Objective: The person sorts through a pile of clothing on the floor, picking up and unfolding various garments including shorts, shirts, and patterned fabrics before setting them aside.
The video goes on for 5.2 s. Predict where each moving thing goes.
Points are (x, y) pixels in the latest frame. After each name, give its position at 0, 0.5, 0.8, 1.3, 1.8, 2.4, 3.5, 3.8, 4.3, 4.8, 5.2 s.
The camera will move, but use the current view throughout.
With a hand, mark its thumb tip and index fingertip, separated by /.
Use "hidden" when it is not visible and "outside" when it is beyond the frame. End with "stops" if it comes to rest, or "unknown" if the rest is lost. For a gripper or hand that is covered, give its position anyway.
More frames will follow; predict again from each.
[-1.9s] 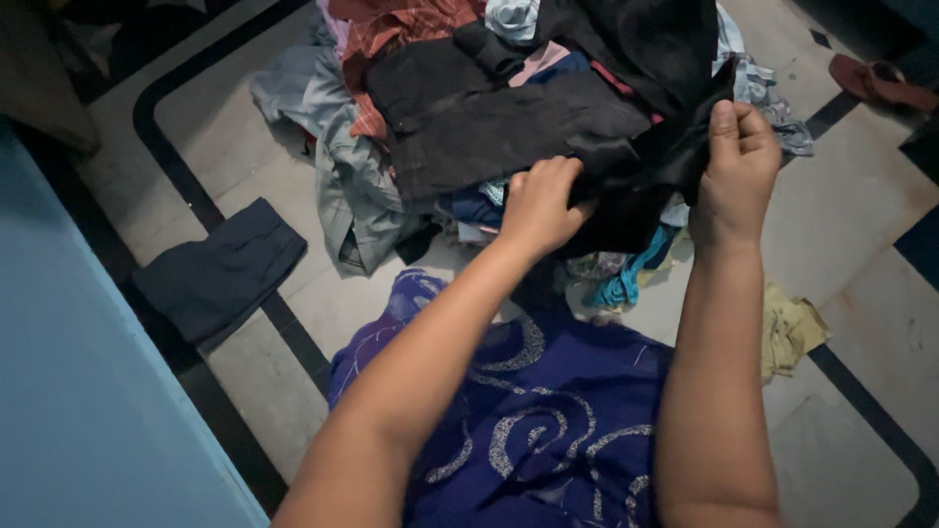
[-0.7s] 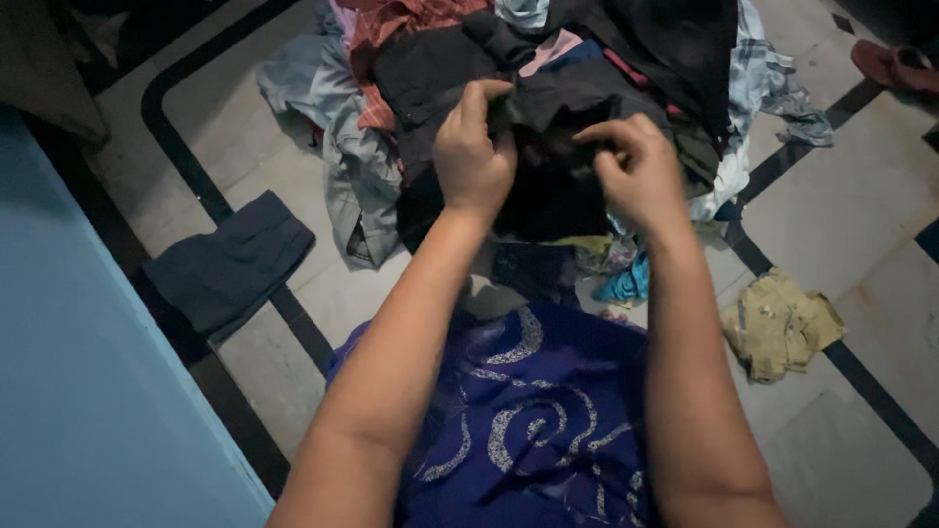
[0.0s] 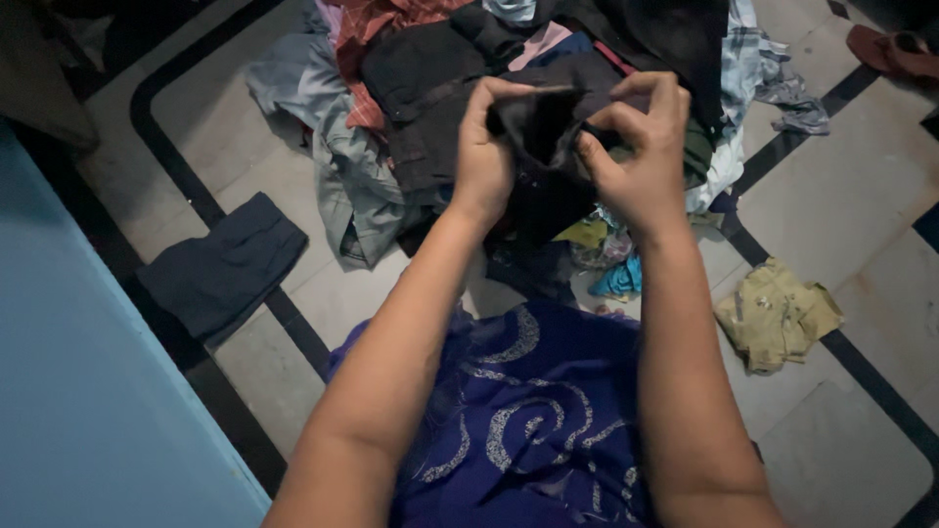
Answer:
black shorts: (543, 161) (550, 184) (589, 163) (638, 124) (623, 146) (624, 157) (607, 112) (588, 134) (564, 125) (559, 120) (503, 109)
left hand: (525, 121)/(527, 99) (520, 106)/(526, 89) (476, 73)/(467, 73) (626, 187)/(602, 114) (559, 135)/(572, 100) (583, 173)/(571, 141) (538, 98)/(523, 58) (580, 207)/(591, 156) (564, 210)/(570, 161) (564, 209)/(563, 151) (541, 151)/(529, 153)
right hand: (583, 143)/(596, 137) (587, 140)/(616, 123) (641, 103)/(673, 112) (675, 113)/(660, 78) (685, 104)/(682, 91) (685, 110)/(682, 104) (723, 117)/(733, 112) (714, 169)/(720, 161) (637, 195)/(671, 179) (660, 143)/(655, 152) (569, 75)/(558, 66)

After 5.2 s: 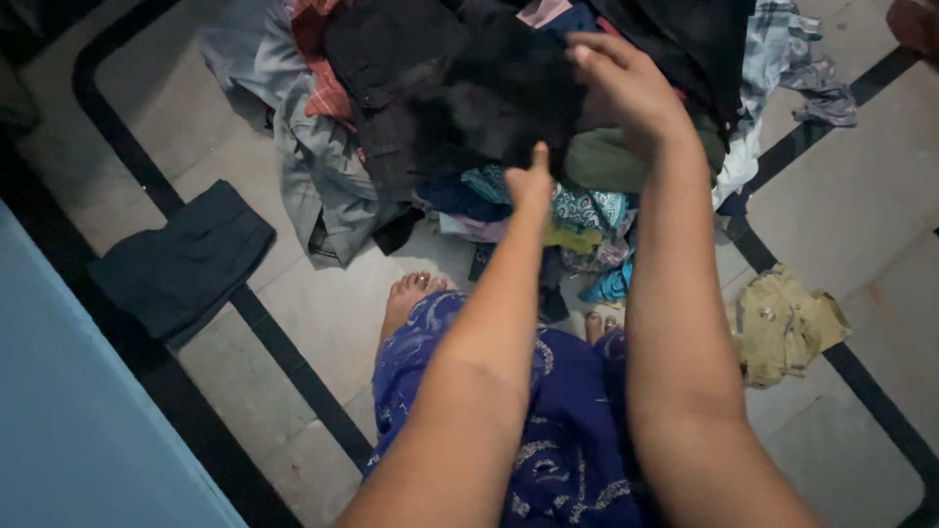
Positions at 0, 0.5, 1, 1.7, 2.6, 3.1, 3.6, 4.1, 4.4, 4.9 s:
black shorts: (506, 100) (534, 98) (636, 94) (929, 290) (797, 313) stops
olive green pants: (613, 158) (613, 158) (613, 158) (613, 158) (613, 158) (613, 158) (648, 117) (613, 106) (619, 114) (596, 112)
left hand: (545, 142)/(531, 143) (553, 138)/(539, 145) (552, 109)/(548, 116) (783, 277)/(768, 283) (606, 160)/(596, 159) (536, 103)/(535, 104) (544, 103)/(537, 104) (538, 123)/(529, 111) (559, 151)/(559, 93) (520, 82)/(528, 108)
right hand: (586, 62)/(573, 49) (564, 113)/(562, 115) (726, 34)/(697, 46) outside/(923, 309) (710, 168)/(697, 169) (609, 160)/(616, 147) (621, 138)/(620, 123) (635, 90)/(643, 85) (652, 72)/(650, 85) (643, 56)/(616, 65)

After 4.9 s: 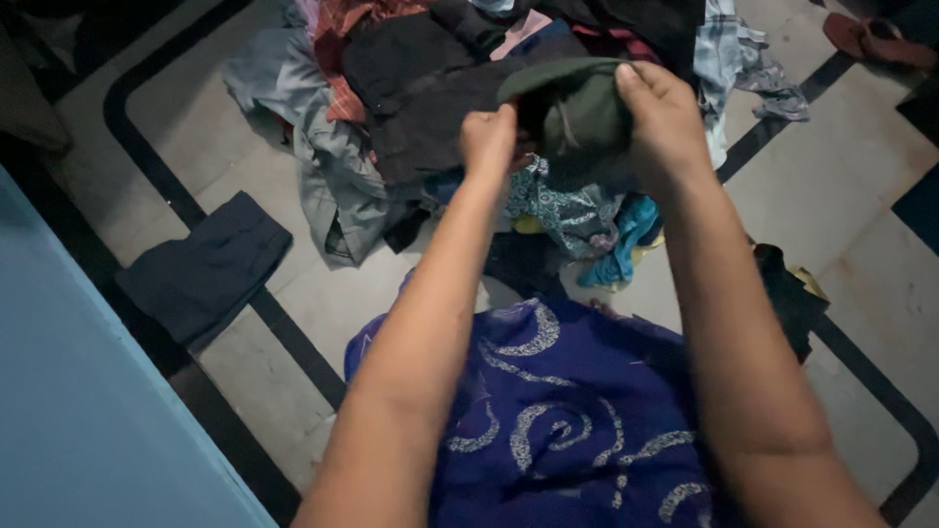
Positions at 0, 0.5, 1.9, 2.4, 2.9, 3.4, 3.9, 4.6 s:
olive green pants: (584, 117) (511, 100) (443, 116) (485, 136) (593, 113) (645, 101) (479, 114) (652, 136)
left hand: (513, 98)/(522, 122) (434, 54)/(463, 51) (418, 92)/(357, 33) (485, 82)/(505, 89) (529, 181)/(501, 181) (517, 94)/(461, 82) (441, 34)/(461, 25) (526, 178)/(519, 163)
right hand: (625, 69)/(601, 78) (473, 120)/(466, 116) (510, 23)/(504, 54) (533, 41)/(520, 41) outside outside/(799, 8) (659, 192)/(652, 182) (823, 35)/(775, 8)

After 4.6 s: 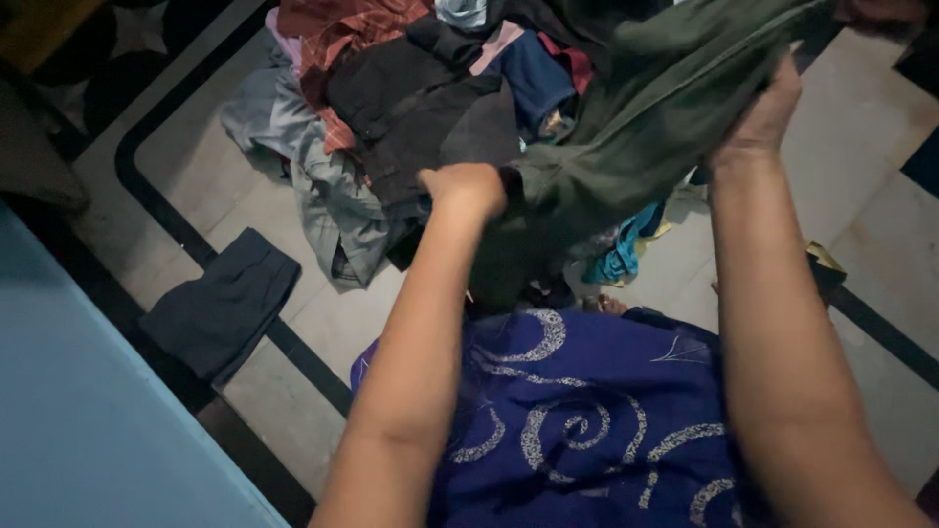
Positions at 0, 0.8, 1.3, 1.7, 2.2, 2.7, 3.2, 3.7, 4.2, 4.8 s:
olive green pants: (624, 139) (565, 145) (558, 154) (547, 149) (518, 122) (560, 140) (584, 134) (604, 123) (619, 134) (489, 142)
left hand: (509, 191)/(501, 176) (479, 88)/(480, 66) (489, 65)/(478, 74) (531, 69)/(530, 64) (477, 59)/(491, 29) (525, 124)/(513, 77) (512, 85)/(494, 79) (450, 158)/(444, 147) (544, 182)/(536, 104) (471, 80)/(485, 83)
right hand: (778, 26)/(728, 4) (705, 75)/(719, 23) (655, 57)/(653, 45) (548, 82)/(574, 22) (579, 86)/(586, 33) (604, 53)/(604, 53) (693, 8)/(652, 12) outside/(760, 35) (846, 6)/(786, 25) (592, 93)/(591, 105)

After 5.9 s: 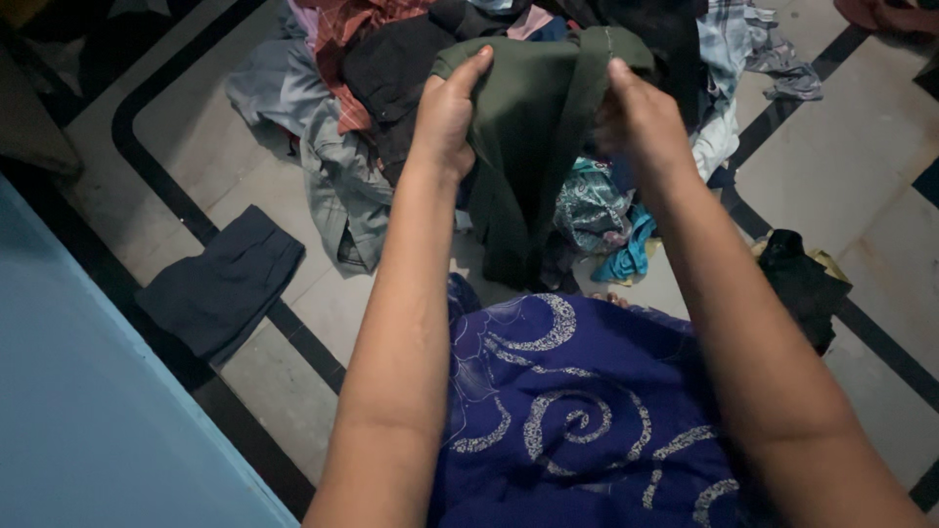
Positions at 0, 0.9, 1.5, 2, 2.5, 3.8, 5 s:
olive green pants: (531, 132) (580, 125) (560, 124) (584, 99) (532, 163) (443, 88) (586, 88)
left hand: (482, 54)/(497, 53) (505, 70)/(508, 63) (500, 57)/(510, 41) (483, 48)/(491, 26) (452, 55)/(448, 33) (397, 9)/outside (548, 88)/(528, 88)
right hand: (619, 77)/(603, 104) (699, 45)/(712, 3) (658, 82)/(657, 64) (751, 3)/(773, 9) (632, 44)/(619, 24) (462, 112)/(439, 91) (642, 45)/(616, 45)

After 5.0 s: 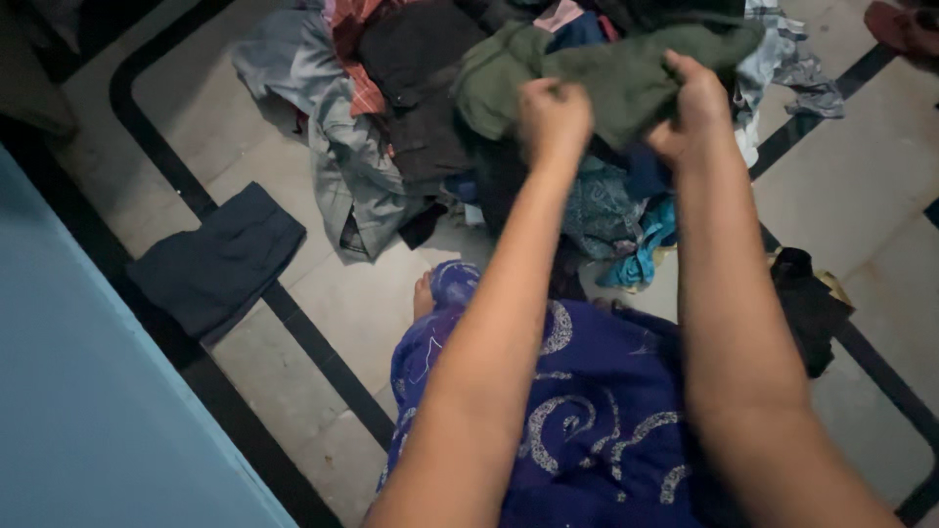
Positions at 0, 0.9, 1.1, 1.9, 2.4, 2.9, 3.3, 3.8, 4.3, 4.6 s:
olive green pants: (609, 88) (610, 61) (586, 117) (571, 118) (524, 108) (520, 92) (457, 97) (402, 115) (271, 309) (299, 334)
left hand: (570, 86)/(548, 84) (488, 95)/(485, 90) (487, 111)/(487, 117) (440, 83)/(440, 91) (426, 81)/(429, 83) (451, 74)/(458, 80) (498, 30)/(505, 45) (365, 113)/(382, 100) (311, 356)/(318, 353) (350, 338)/(345, 333)
right hand: (671, 47)/(643, 45) (751, 86)/(734, 82) (701, 139)/(699, 152) (681, 72)/(681, 74) (557, 129)/(570, 116) (549, 98)/(544, 96) (502, 72)/(501, 67) (456, 80)/(439, 98) (387, 203)/(390, 214) (440, 196)/(452, 205)

